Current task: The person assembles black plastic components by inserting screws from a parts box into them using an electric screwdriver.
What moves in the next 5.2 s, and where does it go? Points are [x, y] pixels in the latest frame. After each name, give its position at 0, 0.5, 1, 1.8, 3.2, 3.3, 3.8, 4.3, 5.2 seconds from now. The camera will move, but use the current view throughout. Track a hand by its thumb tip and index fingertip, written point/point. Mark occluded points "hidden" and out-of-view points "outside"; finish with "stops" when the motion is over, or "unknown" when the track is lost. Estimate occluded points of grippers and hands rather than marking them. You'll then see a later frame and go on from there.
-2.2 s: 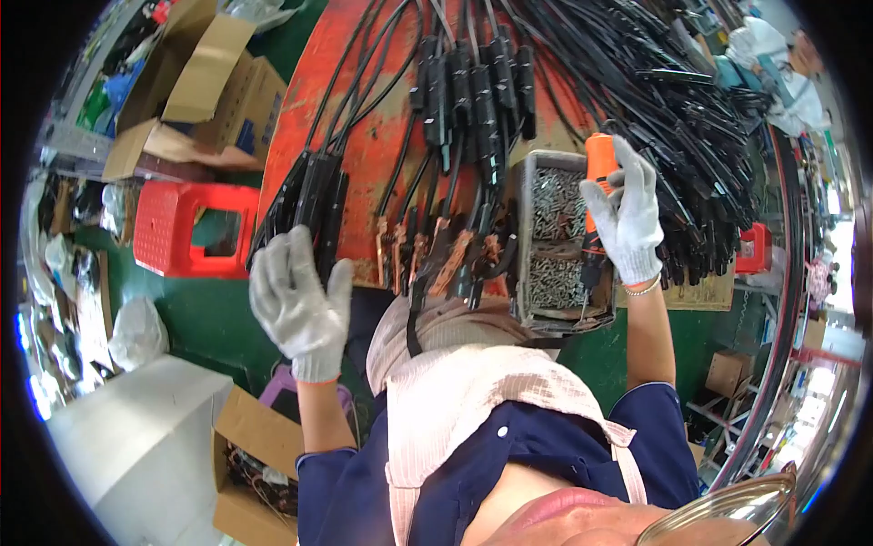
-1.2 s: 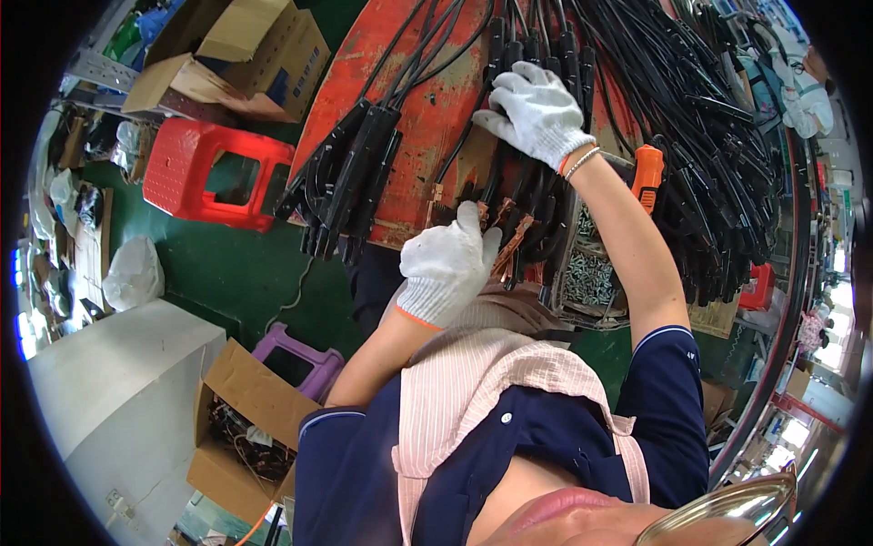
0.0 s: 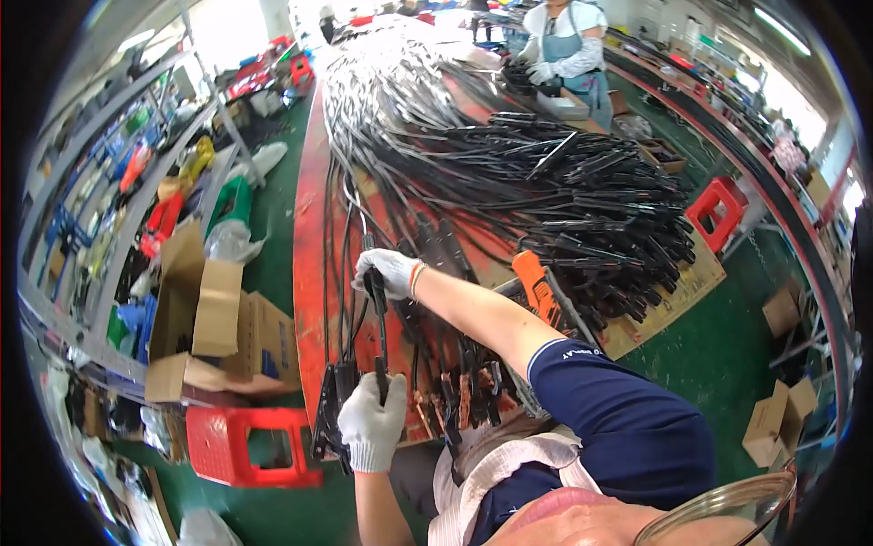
orange electric screwdriver: [539, 291] [539, 291] [539, 291] [539, 291] [544, 303] [577, 300] [670, 318] [656, 318] [659, 316]
black plastic electrode holder with cable: [377, 291] [397, 302] [371, 307] [409, 311] [501, 318] [496, 317] [499, 314] [502, 321] [505, 322]
left hand: [401, 383]/[388, 384] [415, 346]/[400, 329] [364, 346]/[353, 329] [403, 322]/[387, 299] [541, 334]/[512, 330] [534, 332]/[515, 335] [522, 324]/[515, 332] [539, 330]/[513, 331] [537, 325]/[518, 330]
right hand: [359, 268]/[358, 270] [407, 285]/[409, 302] [363, 319]/[368, 312] [404, 262]/[406, 278] [539, 303]/[546, 268] [569, 291]/[564, 271] [671, 317]/[681, 269] [642, 316]/[651, 281] [651, 307]/[659, 281]

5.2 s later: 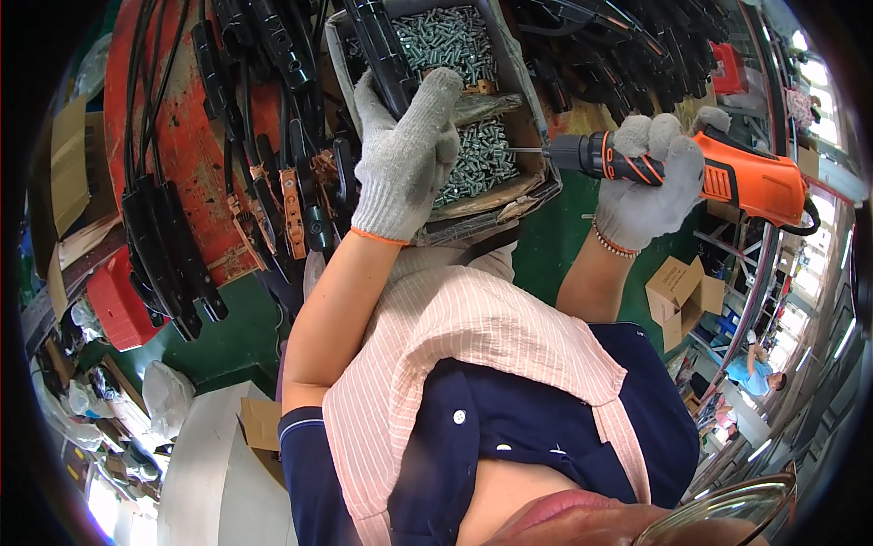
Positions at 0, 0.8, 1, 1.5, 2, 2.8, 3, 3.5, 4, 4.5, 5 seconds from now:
orange electric screwdriver: [685, 167] [681, 160] [680, 161] [699, 157] [677, 163] [672, 165] [671, 164] [672, 156] [671, 153] [677, 153] [685, 161]
black plastic electrode holder with cable: [389, 66] [387, 64] [387, 63] [388, 51] [389, 52] [385, 51] [383, 51] [382, 51] [382, 50] [382, 49] [389, 46]
small silver screw: hidden [502, 156] [507, 157] [465, 123] [428, 132] [425, 131] [421, 143] [425, 131] stops
left hand: [452, 79]/[417, 81] [442, 77]/[410, 80] [449, 74]/[405, 75] [387, 69]/[427, 93] [365, 73]/[441, 104] [384, 72]/[449, 110] [375, 72]/[443, 108] [367, 73]/[446, 113] [363, 70]/[445, 112] [373, 71]/[440, 110] [388, 69]/[414, 78]
right hand: [685, 148]/[706, 114] [686, 147]/[691, 116] [682, 141]/[691, 112] [746, 156]/[767, 118] [709, 165]/[745, 115] [727, 189]/[759, 132] [724, 192]/[751, 130] [727, 181]/[749, 120] [726, 168]/[742, 110] [726, 166]/[743, 108] [720, 166]/[752, 99]

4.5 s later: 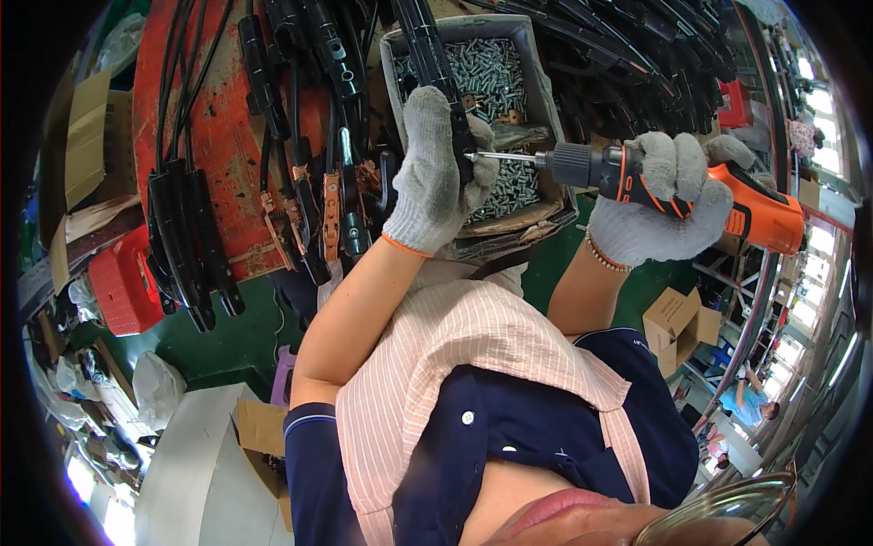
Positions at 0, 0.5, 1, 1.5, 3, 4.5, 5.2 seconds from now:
orange electric screwdriver: [685, 188] [691, 196] [693, 213] [694, 218] [699, 186] [689, 168] [684, 162]
left hand: [424, 91]/[478, 134] [437, 91]/[452, 101] [442, 96]/[447, 101] [486, 103]/[446, 92] [451, 98]/[438, 94] [450, 98]/[440, 91] [425, 96]/[471, 119]
right hand: [726, 201]/[744, 150] [720, 200]/[751, 143] [704, 191]/[746, 142] [710, 200]/[756, 154] [720, 179]/[742, 120] [724, 163]/[750, 116] [681, 136]/[713, 84]

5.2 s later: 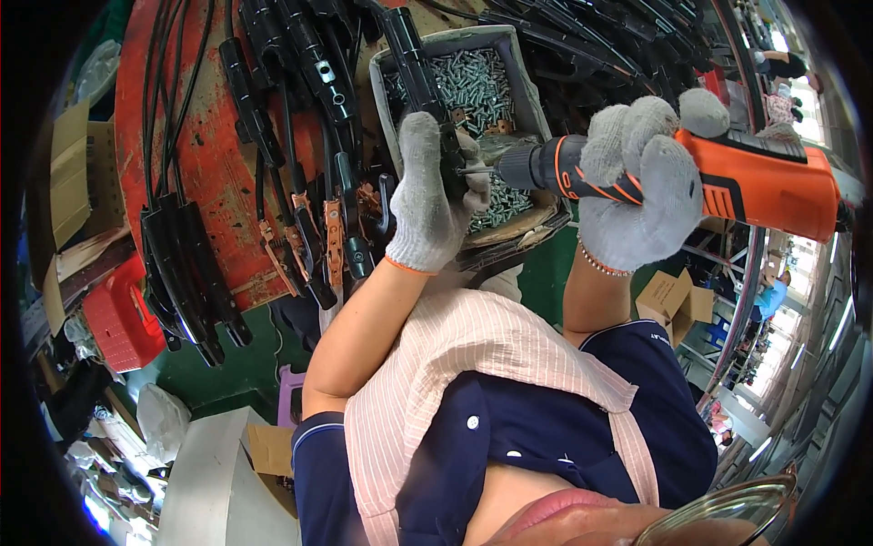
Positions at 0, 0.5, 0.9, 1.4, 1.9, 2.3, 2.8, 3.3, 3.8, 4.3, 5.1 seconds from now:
orange electric screwdriver: [675, 175] [664, 123] [655, 122] [654, 122] [663, 120] [653, 119] [653, 124] [651, 120] [629, 116] [642, 121] [670, 130]
black plastic electrode holder with cable: [421, 89] [408, 102] [408, 99] [413, 94] [415, 93] [413, 91] [406, 92] [410, 93] [414, 89] [412, 91] [419, 91]
small silver screw: hidden hidden hidden hidden [491, 125] [478, 132] [474, 132] [468, 133] [445, 140] [451, 138] [462, 134]
left hand: [418, 117]/[463, 134] [475, 146]/[415, 124] [468, 144]/[433, 133] [474, 140]/[443, 126] [486, 141]/[431, 114] [490, 144]/[434, 113] [485, 146]/[420, 123] [485, 143]/[422, 116] [486, 141]/[456, 120] [467, 124]/[439, 125] [495, 143]/[426, 120]
right hand: [672, 152]/[701, 99] [659, 107]/[671, 82] [670, 116]/[659, 76] [652, 101]/[663, 76] [696, 101]/[700, 88] [676, 91]/[682, 82] [683, 104]/[687, 92] [685, 102]/[684, 91] [659, 91]/[662, 78] [673, 98]/[673, 90] [695, 109]/[703, 84]

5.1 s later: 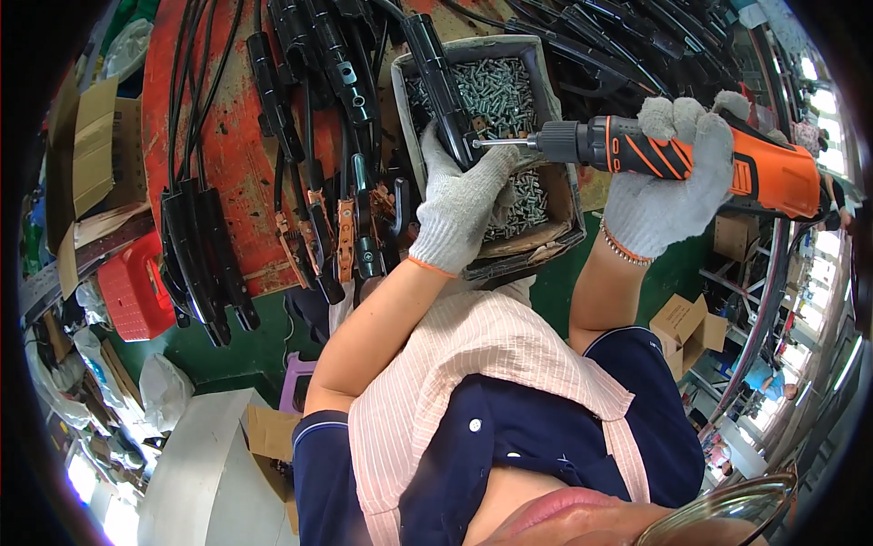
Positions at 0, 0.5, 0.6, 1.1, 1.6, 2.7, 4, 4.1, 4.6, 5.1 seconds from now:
orange electric screwdriver: [689, 154] [683, 135] [678, 137] [688, 129] [679, 115] [517, 60] stops
black plastic electrode holder with cable: [443, 96] [464, 99] [464, 101] [458, 91] [224, 178] hidden [252, 221] stops
black plastic electrode holder with cable: [273, 96] [273, 96] [273, 96] [273, 96] [273, 96] [273, 96] [273, 96] [272, 87] [257, 92] [275, 47]
small silver screw: [479, 143] [460, 145] [458, 149] hidden hidden hidden hidden hidden hidden hidden
left hand: [514, 153]/[449, 124] [517, 151]/[460, 126] [515, 154]/[460, 128] [515, 144]/[460, 117] [270, 265]/[246, 214] [426, 31]/[412, 21] [321, 241]/[308, 219] [328, 239]/[313, 218] [354, 223]/[329, 222] [257, 204]/[257, 183]
right hand: [716, 133]/[727, 108] [699, 108]/[719, 57] [698, 117]/[717, 59] [666, 95]/[708, 39] [671, 88]/[679, 43] [556, 66]/[558, 42] [298, 79]/[290, 37] [273, 86]/[284, 48] [260, 107]/[278, 36] outside/[248, 3]

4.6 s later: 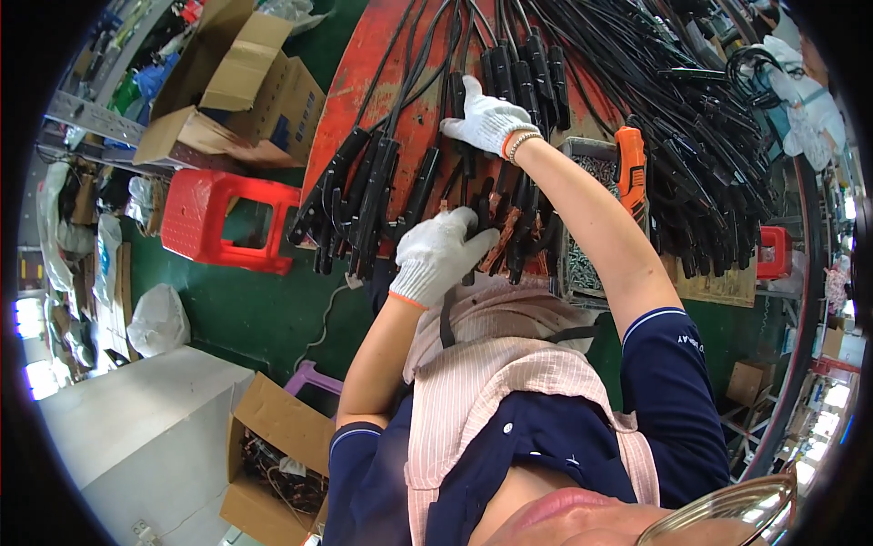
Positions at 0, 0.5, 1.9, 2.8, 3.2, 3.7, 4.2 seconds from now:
orange electric screwdriver: [632, 175] [632, 175] [630, 176] [728, 313] [721, 313] [718, 312] [733, 311]
black plastic electrode holder with cable: [460, 112] [506, 90] [584, 180] [591, 189] [591, 185] stops
left hand: [498, 235]/[469, 231] [473, 173]/[471, 163] [610, 232]/[584, 199] [616, 226]/[591, 214] [618, 232]/[581, 206] [620, 230]/[584, 205] [608, 204]/[589, 208]
right hand: [448, 124]/[476, 83] [498, 37]/[488, 47] [629, 185]/[671, 149] [734, 301]/[756, 277] [715, 288]/[739, 270] [712, 286]/[745, 274] [756, 296]/[780, 291]

